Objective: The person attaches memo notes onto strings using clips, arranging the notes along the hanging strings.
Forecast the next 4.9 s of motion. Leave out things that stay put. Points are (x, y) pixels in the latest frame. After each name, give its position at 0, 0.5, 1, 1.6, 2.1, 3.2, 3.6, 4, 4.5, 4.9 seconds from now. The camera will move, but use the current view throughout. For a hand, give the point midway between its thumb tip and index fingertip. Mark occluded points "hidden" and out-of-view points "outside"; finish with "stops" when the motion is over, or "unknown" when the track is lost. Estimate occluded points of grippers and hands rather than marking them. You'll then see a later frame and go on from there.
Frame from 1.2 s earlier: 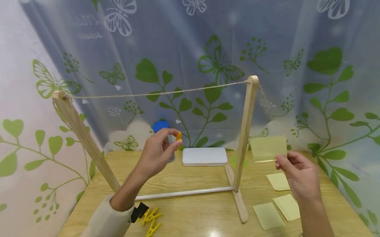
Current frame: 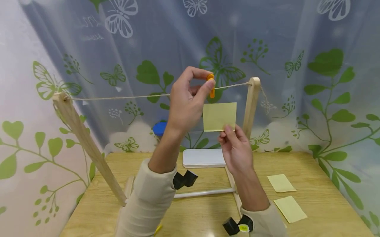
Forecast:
orange clothespin: (211, 86) (216, 85) (217, 88) stops
pale yellow memo note: (220, 117) (218, 110) (220, 108) (219, 108) (218, 109) (215, 107) stops
left hand: (213, 81) (217, 79) (218, 82) (219, 85) (217, 85) (185, 114) (172, 155) (161, 185) (154, 205) (151, 211)
right hand: (225, 125) (223, 119) (223, 116) (222, 115) (222, 117) (217, 135) (241, 167) (260, 175) (276, 179) (283, 187)

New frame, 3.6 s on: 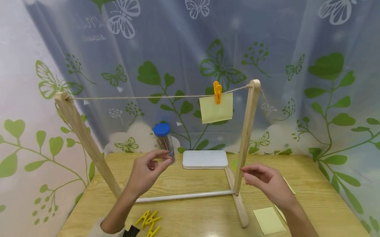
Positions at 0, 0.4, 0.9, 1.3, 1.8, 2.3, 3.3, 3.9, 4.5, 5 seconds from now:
yellow clothespin: (153, 218) (153, 218) (153, 218) (153, 218) (151, 216) (152, 212) (156, 197) (155, 167) (162, 132) (170, 106)
pale yellow memo note: (289, 186) (289, 186) (289, 186) (280, 185) (281, 185) (281, 184) (289, 178) (268, 176) (220, 153) (192, 137)
left hand: (172, 155) (161, 185) (153, 206) (150, 212) (150, 211) (158, 209) (162, 191) (158, 162) (165, 130) (170, 102)
right hand: (241, 169) (260, 177) (275, 182) (282, 189) (284, 191) (286, 187) (292, 180) (267, 177) (224, 158) (196, 143)

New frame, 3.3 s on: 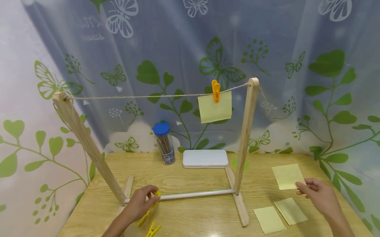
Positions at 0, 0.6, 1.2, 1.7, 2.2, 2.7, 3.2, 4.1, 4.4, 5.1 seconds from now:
yellow clothespin: (156, 197) (154, 166) (160, 131) (167, 105) (172, 88) (174, 92) (175, 96) (178, 97) stops
pale yellow memo note: (289, 176) (265, 174) (217, 152) (189, 137) (179, 125) (181, 117) stops
left hand: (162, 190) (158, 161) (164, 129) (168, 101) (170, 82) (173, 87) (174, 90) (179, 90) (179, 90) (175, 90)
right hand: (292, 179) (267, 176) (223, 157) (195, 142) (188, 133) (187, 126) (187, 127) (188, 128) (188, 129) (189, 131)

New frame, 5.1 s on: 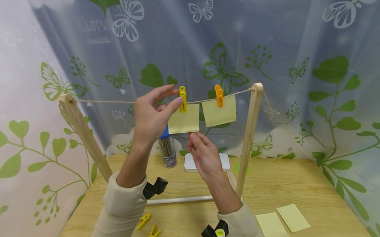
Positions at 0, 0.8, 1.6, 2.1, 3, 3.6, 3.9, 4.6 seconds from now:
yellow clothespin: (144, 221) (144, 221) (144, 221) (145, 217) (144, 216) (147, 204) (149, 202) (147, 190)
pale yellow memo note: (272, 225) (272, 225) (272, 225) (270, 225) (273, 226) (270, 219) (263, 219) (228, 197)
left hand: (180, 93) (163, 165) (150, 207) (151, 214) (146, 214) (150, 201) (152, 196) (150, 180)
right hand: (192, 135) (237, 183) (263, 210) (265, 217) (268, 217) (272, 215) (260, 215) (225, 191)

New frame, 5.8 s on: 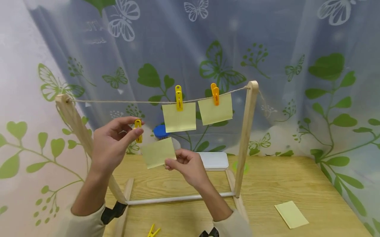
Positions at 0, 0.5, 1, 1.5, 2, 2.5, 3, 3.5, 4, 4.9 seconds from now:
yellow clothespin: (138, 131) (138, 107) (140, 97) (140, 103) (142, 103) stops
pale yellow memo note: (159, 153) (146, 131) (143, 124) (144, 120) (144, 124) (146, 122) (147, 122) (145, 118) stops
left hand: (143, 125) (143, 101) (143, 86) (145, 91) (146, 92) (150, 96) (149, 93) (149, 92) (140, 102) (161, 209)
right hand: (168, 158) (157, 140) (158, 135) (158, 133) (157, 134) (159, 134) (158, 133) (159, 135) (163, 150) (252, 195)

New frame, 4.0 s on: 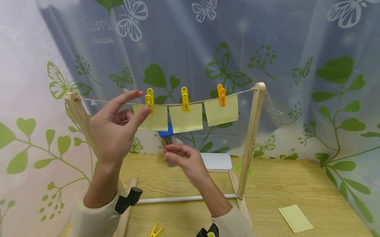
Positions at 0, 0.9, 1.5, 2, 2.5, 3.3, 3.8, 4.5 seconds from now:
yellow clothespin: (156, 231) (156, 231) (157, 228) (157, 227) (156, 225) (154, 217) (151, 208) (143, 176)
pale yellow memo note: (296, 218) (296, 218) (296, 218) (294, 213) (293, 209) (291, 203) (264, 207) (205, 190)
left hand: (147, 102) (164, 209) (161, 223) (161, 224) (160, 221) (159, 212) (157, 201) (147, 168)
right hand: (168, 150) (256, 198) (287, 204) (290, 215) unknown

